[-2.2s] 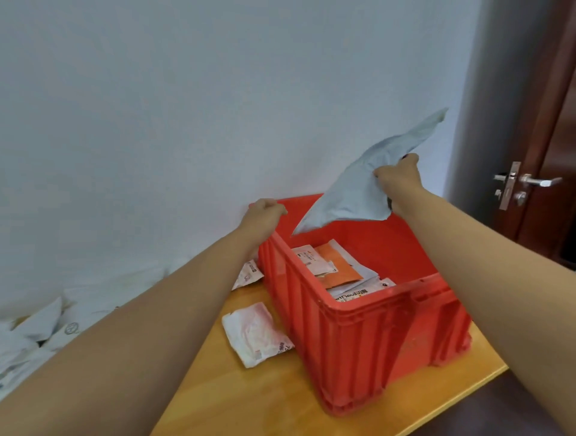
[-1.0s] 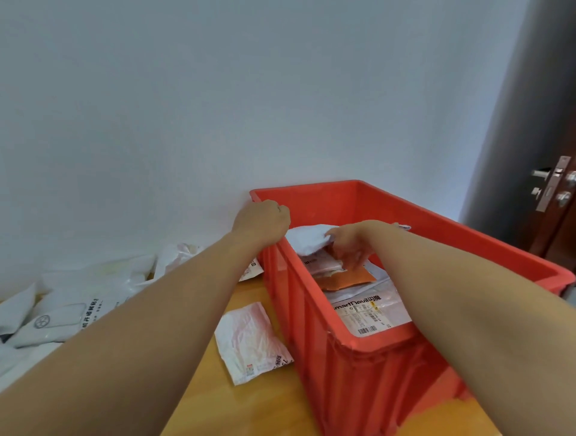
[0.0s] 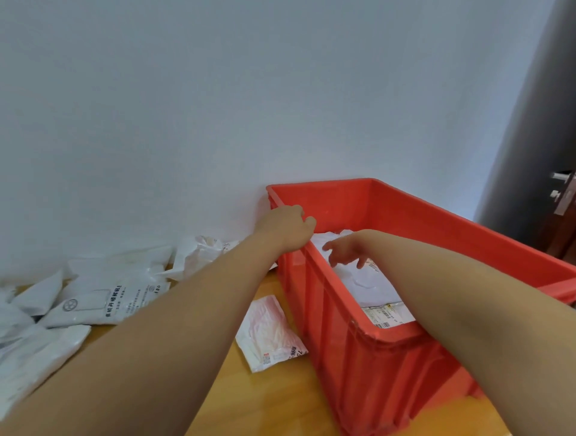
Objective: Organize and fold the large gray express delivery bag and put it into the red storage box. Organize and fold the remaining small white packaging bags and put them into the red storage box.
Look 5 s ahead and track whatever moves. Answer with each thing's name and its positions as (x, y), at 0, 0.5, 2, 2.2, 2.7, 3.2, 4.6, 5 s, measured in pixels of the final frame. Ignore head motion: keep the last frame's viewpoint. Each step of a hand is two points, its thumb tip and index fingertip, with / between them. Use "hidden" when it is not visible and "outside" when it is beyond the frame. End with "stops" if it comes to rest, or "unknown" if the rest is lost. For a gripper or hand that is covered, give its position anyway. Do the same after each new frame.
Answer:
white mailer bag with barcode label: (32, 352) (32, 352) outside outside (59, 378) (93, 399) outside outside
left hand: (307, 214)/(300, 214) (195, 244)/(185, 225) outside outside outside (13, 396)/(40, 398) (8, 410)/outside (100, 408)/(116, 382)
right hand: (331, 264)/(323, 247) (315, 172)/(310, 162) outside/(41, 375) (9, 400)/(39, 375) (112, 405)/(112, 375) (136, 365)/(136, 381) (164, 355)/(163, 384) (119, 377)/(139, 345)

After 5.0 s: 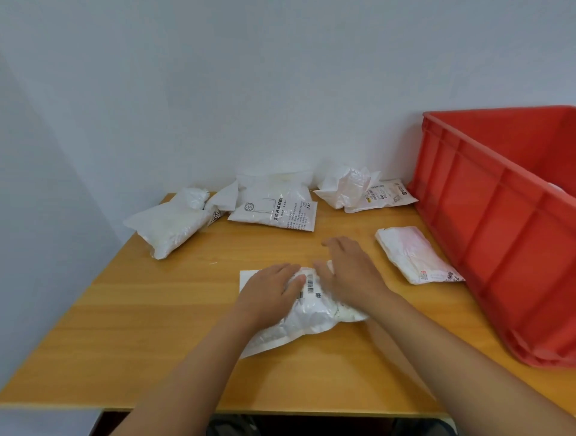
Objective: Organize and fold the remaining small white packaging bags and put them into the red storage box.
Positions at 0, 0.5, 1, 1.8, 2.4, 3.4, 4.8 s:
white mailer bag with barcode label: (300, 306) (297, 312) (298, 314) (299, 315) (293, 314) (292, 313) (289, 269)
left hand: (302, 275)/(301, 264) (303, 287)/(302, 264) (304, 291)/(302, 267) (304, 291)/(301, 267) (278, 302)/(265, 270) (283, 309)/(265, 273) (265, 294)/(273, 272)
right hand: (315, 258)/(321, 240) (290, 327)/(296, 265) (290, 328)/(297, 266) (288, 329)/(297, 269) (268, 338)/(263, 271) (265, 333)/(264, 275) (311, 268)/(296, 249)

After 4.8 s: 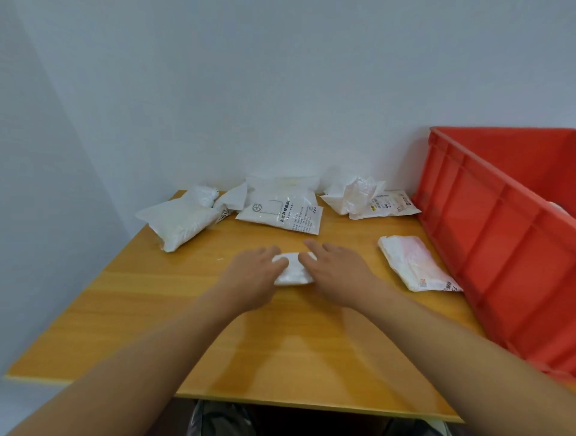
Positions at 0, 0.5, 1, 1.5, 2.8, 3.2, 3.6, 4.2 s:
white mailer bag with barcode label: (293, 269) (299, 298) (300, 304) stops
left hand: (269, 291)/(277, 270) (287, 278)/(288, 287) (299, 287)/(295, 267) (299, 293)/(297, 267) (300, 313)/(294, 271) (300, 312)/(294, 271) (300, 311)/(294, 272) (298, 292)/(292, 268)
right hand: (314, 269)/(301, 250) (292, 302)/(296, 259) (289, 315)/(297, 267) (290, 308)/(298, 267) (294, 323)/(296, 271) (293, 321)/(295, 271) (292, 320)/(295, 271) (282, 311)/(293, 268)

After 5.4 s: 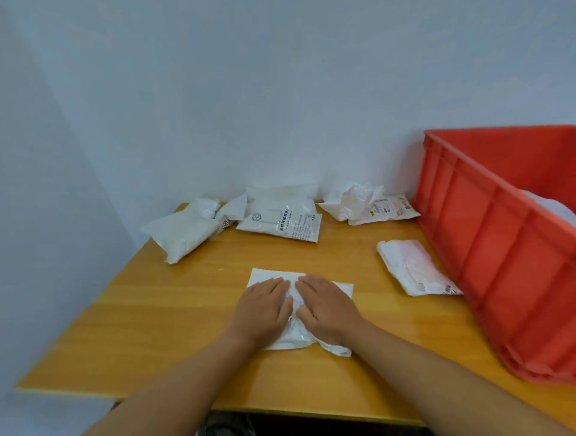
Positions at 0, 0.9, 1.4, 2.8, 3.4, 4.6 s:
white mailer bag with barcode label: (297, 310) (295, 275) (297, 213) outside outside outside
left hand: (291, 298)/(288, 284) (252, 268)/(261, 259) (254, 214)/(254, 207) (550, 111)/(516, 96) (545, 186)/(534, 156) (538, 242)/(538, 249)
right hand: (300, 305)/(297, 280) (339, 280)/(337, 271) (366, 227)/(348, 213) outside outside outside

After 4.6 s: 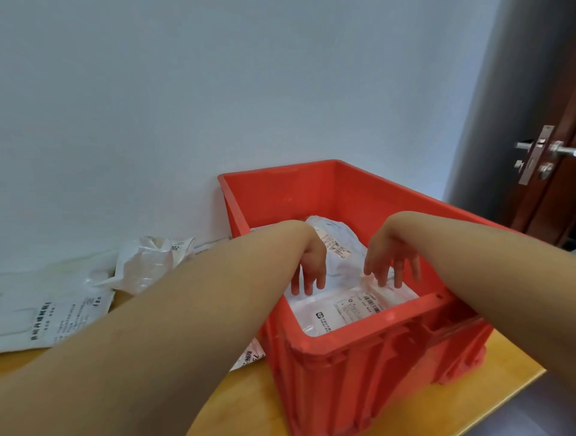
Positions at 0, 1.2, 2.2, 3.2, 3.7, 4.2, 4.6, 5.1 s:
small white mailer bag with printed label: outside outside outside (47, 401) outside outside outside outside
left hand: (310, 281)/(318, 283) outside/(6, 323) outside outside outside outside outside outside/(38, 424)
right hand: (372, 272)/(373, 277) (102, 247)/(110, 254) (38, 407)/(63, 374) (79, 350)/(57, 379) outside/(55, 414) outside/(3, 424) outside/(37, 411) outside/(18, 422)

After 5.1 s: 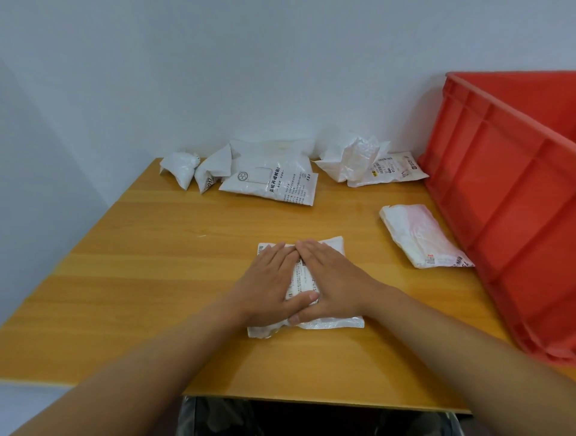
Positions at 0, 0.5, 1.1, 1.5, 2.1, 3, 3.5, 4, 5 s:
small white mailer bag with printed label: (304, 288) (301, 287) (304, 290) (305, 288) (303, 286) (285, 256) (279, 281) (282, 292) (281, 291)
left hand: (315, 293)/(300, 247) (313, 292)/(299, 250) (303, 257)/(289, 231) (309, 267)/(295, 233) (308, 265)/(292, 232) (245, 214)/(254, 191) (237, 251)/(256, 246) (283, 256)/(279, 234) (289, 273)/(282, 245)
right hand: (287, 320)/(295, 239) (286, 319)/(295, 242) (282, 298)/(286, 247) (283, 302)/(273, 241) (287, 296)/(283, 238) (318, 238)/(311, 235) (291, 287)/(292, 287) (274, 311)/(290, 238) (272, 311)/(287, 246)

